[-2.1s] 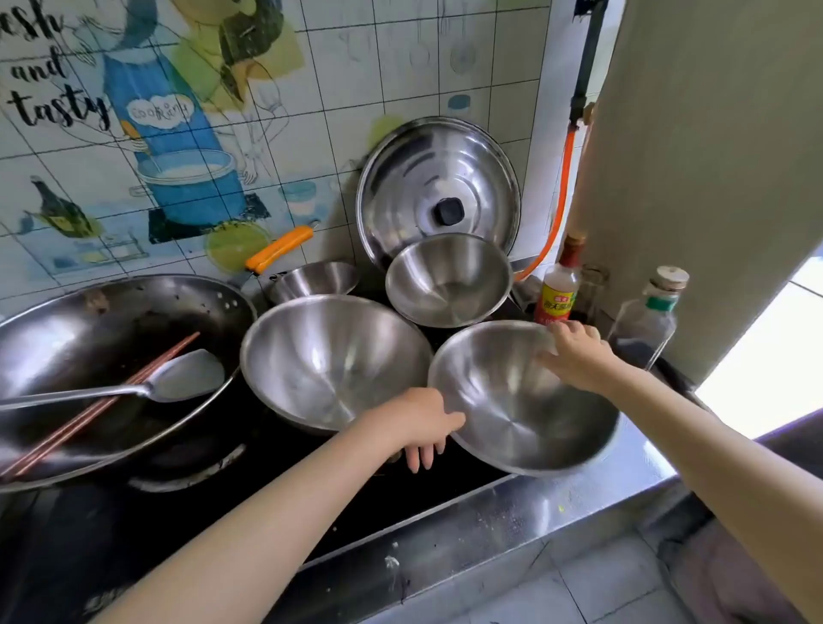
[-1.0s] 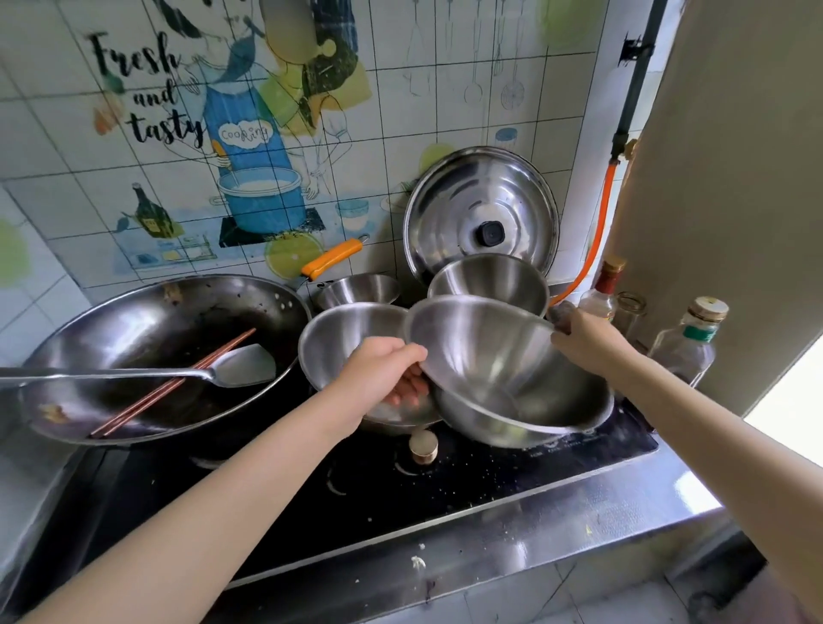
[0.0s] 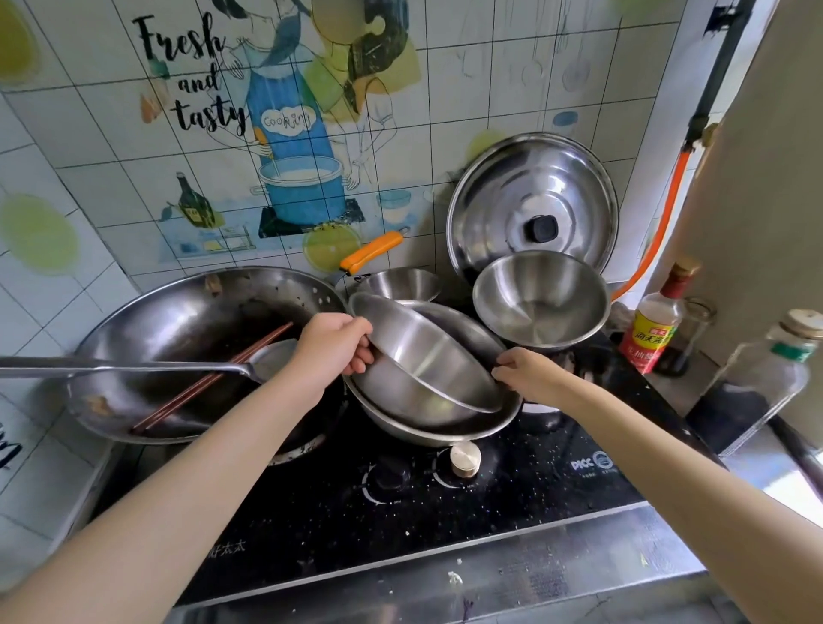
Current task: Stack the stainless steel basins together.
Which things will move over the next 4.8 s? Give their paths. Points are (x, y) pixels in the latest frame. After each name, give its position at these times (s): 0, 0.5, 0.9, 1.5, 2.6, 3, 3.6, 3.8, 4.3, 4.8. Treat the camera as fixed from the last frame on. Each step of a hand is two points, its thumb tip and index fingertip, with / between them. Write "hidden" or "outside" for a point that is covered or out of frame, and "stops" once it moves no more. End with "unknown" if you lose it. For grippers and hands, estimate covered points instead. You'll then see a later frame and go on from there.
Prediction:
medium stainless steel basin: (540, 300) (540, 300) (543, 296) (543, 294) (439, 349) (444, 364) (442, 370) stops
left hand: (366, 326)/(366, 343) (370, 359)/(364, 387) (366, 375)/(352, 414) (366, 383)/(368, 414) (365, 388)/(377, 416) (366, 386)/(379, 415) (368, 390)/(380, 417) (382, 392)/(386, 417) (374, 393)/(381, 421) (381, 358)/(382, 377)
right hand: (490, 372)/(494, 383) (498, 371)/(493, 367) (528, 340)/(526, 361) (551, 338)/(542, 337) (496, 342)/(495, 373) (493, 352)/(505, 361) (511, 361)/(531, 342) (514, 368)/(526, 360) (516, 357)/(530, 339) (490, 347)/(481, 329)

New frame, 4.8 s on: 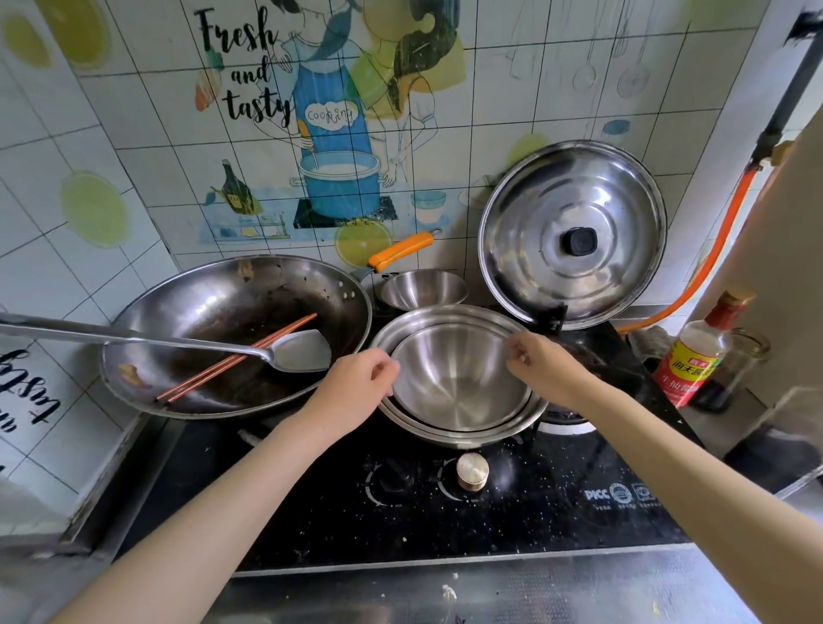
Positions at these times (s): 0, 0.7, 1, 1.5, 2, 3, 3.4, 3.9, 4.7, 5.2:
small stainless steel basin: (420, 289) (420, 289) (420, 289) (420, 289) (424, 290) (438, 274) (441, 324) (449, 359) (450, 371) (449, 369)
left hand: (396, 359)/(395, 378) (409, 392)/(408, 400) (412, 367)/(420, 372) (420, 314)/(424, 320) (414, 303)/(417, 307) (401, 284)/(401, 307) (402, 329)/(403, 352) (404, 371)/(400, 393) (402, 372)/(392, 378) (403, 352)/(390, 392)
right hand: (510, 359)/(503, 340) (473, 366)/(471, 355) (473, 350)/(463, 341) (462, 296)/(466, 293) (452, 300)/(461, 309) (492, 267)/(488, 279) (501, 323)/(502, 332) (504, 357)/(517, 363) (505, 362)/(519, 365) (511, 339)/(513, 339)

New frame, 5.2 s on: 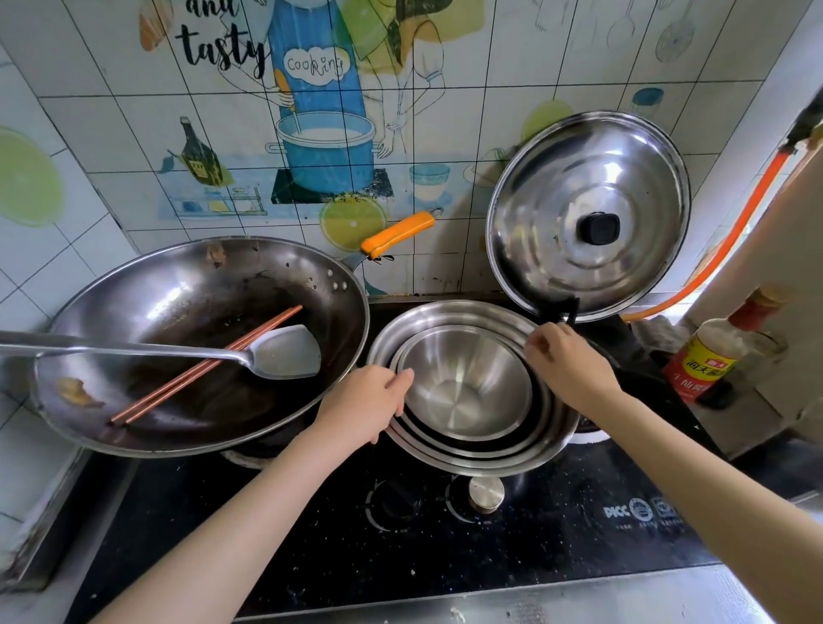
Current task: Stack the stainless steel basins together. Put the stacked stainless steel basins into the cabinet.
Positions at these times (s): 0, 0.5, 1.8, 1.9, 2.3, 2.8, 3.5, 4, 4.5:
largest stainless steel basin: (472, 387) (474, 387) (480, 425) (480, 435) (466, 498) outside outside outside outside
large stainless steel basin: (471, 387) (472, 387) (479, 425) (478, 435) (464, 498) outside outside outside outside
medium stainless steel basin: (468, 389) (469, 388) (475, 423) (476, 432) (461, 494) outside outside outside outside
small stainless steel basin: (464, 383) (463, 382) (466, 425) (466, 435) (452, 506) outside outside outside outside
left hand: (410, 362)/(396, 410) (386, 398)/(387, 413) (380, 427)/(391, 440) (376, 439)/(390, 445) (344, 532)/(361, 543) outside outside outside outside
right hand: (527, 342)/(528, 341) (534, 352)/(551, 337) (577, 384)/(568, 384) (577, 391)/(567, 393) (564, 433)/(557, 419) (424, 533)/(422, 491) outside outside outside

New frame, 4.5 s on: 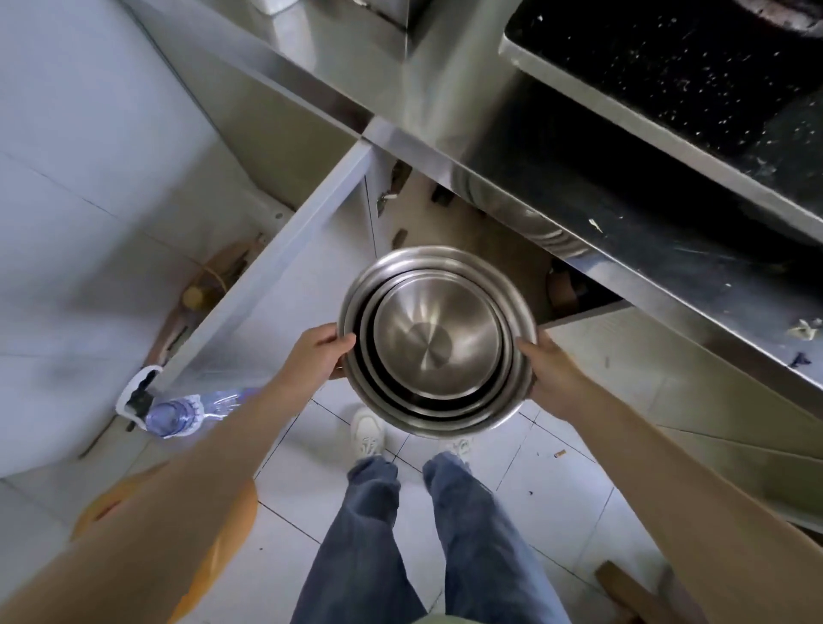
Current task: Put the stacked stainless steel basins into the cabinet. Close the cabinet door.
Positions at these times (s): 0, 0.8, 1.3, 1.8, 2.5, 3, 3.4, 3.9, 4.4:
largest stainless steel basin: (437, 342) (456, 304) (454, 284) (463, 269) (463, 267) (475, 250) (486, 238) stops
large stainless steel basin: (437, 342) (456, 304) (454, 284) (463, 270) (463, 267) (474, 250) (486, 239) stops
medium stainless steel basin: (436, 341) (456, 304) (453, 285) (462, 271) (462, 268) (473, 252) (484, 240) stops
small stainless steel basin: (436, 336) (455, 303) (453, 285) (462, 272) (462, 269) (472, 254) (482, 241) stops
left hand: (351, 337)/(364, 341) (397, 318)/(401, 315) (394, 324)/(397, 318) (401, 322)/(404, 318) (410, 324)/(413, 322) (405, 325)/(409, 322) (405, 327)/(409, 325) (389, 351)/(395, 346) (328, 382)/(327, 377)
right hand: (511, 339)/(508, 329) (501, 334)/(495, 332) (480, 317)/(481, 313) (480, 304)/(480, 303) (447, 323)/(443, 322) (443, 295)/(443, 291) (455, 294)/(456, 297) (434, 340)/(424, 349) (383, 353)/(377, 348)

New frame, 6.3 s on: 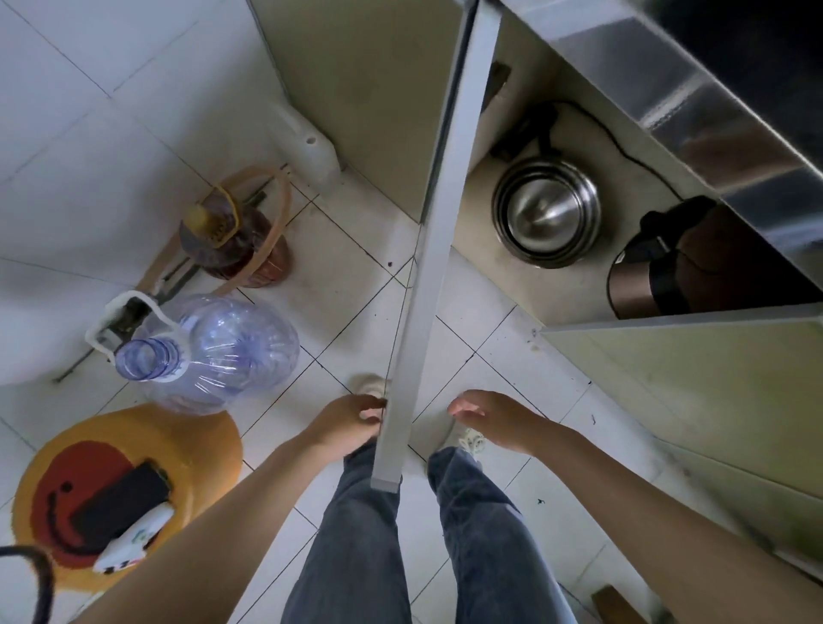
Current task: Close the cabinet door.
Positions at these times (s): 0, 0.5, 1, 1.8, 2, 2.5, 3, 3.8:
glossy metal-edged cabinet door: hidden (435, 265) (459, 239) (511, 224) (525, 222) (545, 213) (559, 213) (585, 210)
right hand: (459, 410)/(447, 411) (504, 434)/(486, 434) (525, 444)/(508, 425) (603, 381)/(583, 368) (612, 367)/(597, 357) (645, 331)/(628, 327) (652, 322)/(632, 318) (654, 333)/(637, 322)

